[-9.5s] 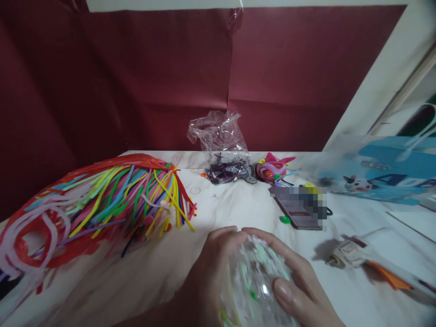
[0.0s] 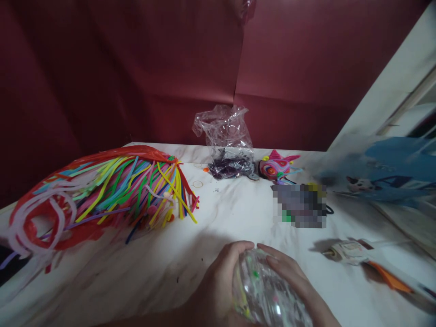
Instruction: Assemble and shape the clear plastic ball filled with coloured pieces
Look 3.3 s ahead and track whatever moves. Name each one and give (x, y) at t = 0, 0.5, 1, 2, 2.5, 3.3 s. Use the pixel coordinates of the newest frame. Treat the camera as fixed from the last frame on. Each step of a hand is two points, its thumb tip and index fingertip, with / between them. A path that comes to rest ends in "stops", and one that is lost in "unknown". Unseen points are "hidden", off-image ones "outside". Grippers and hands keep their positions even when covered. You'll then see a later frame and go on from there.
clear plastic ball filled with coloured pieces: (269, 292) (255, 271) (256, 275) (260, 283) (262, 282) (265, 286)
white glue gun with orange trigger: (378, 260) (378, 260) (374, 256) (326, 243) (331, 246) (331, 246)
left hand: outside/(261, 248) (261, 263)/(247, 235) (261, 265)/(246, 236) (267, 278)/(248, 241) (270, 294)/(248, 238) (277, 321)/(249, 242)
right hand: (264, 260)/(253, 256) (318, 289)/(292, 239) (383, 273)/(371, 272) (317, 258)/(311, 234) (273, 310)/(256, 237) (264, 318)/(256, 237)

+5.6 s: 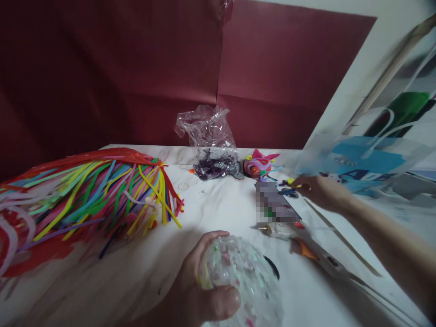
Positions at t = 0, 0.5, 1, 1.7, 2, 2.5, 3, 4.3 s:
clear plastic ball filled with coloured pieces: (241, 284) (235, 268) (237, 272) (240, 278) (242, 280) (242, 285) (247, 298) (257, 302)
dark blue pen: (289, 193) (286, 186) (306, 191) (328, 196) (340, 198) (330, 207) (344, 229) hidden
left hand: (238, 295)/(230, 241) (232, 275)/(224, 236) (235, 282)/(227, 239) (238, 287)/(229, 241) (239, 290)/(229, 242) (236, 294)/(229, 243) (247, 317)/(234, 248) outside/(239, 251)

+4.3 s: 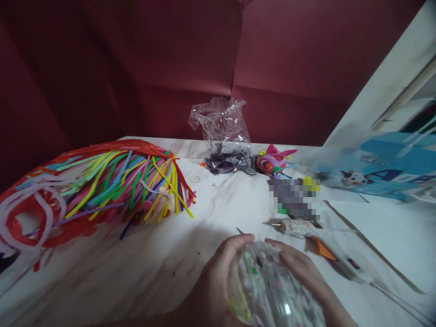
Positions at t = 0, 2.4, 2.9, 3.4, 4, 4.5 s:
left hand: (277, 315)/(254, 242) (278, 325)/(260, 246) outside/(253, 234) (277, 316)/(262, 241) (286, 318)/(264, 250) outside/(257, 242)

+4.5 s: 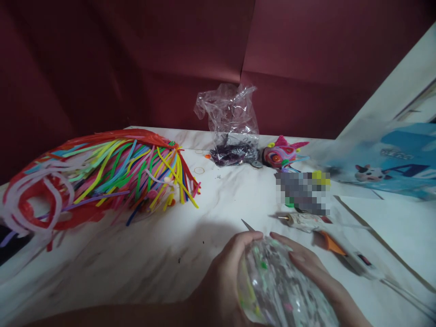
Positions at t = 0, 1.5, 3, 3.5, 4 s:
clear plastic ball filled with coloured pieces: (284, 289) (280, 285) (291, 280) (285, 283) (288, 287)
left hand: outside/(264, 233) (270, 300)/(278, 246) (273, 268)/(256, 222) (274, 272)/(263, 229) (282, 302)/(266, 233)

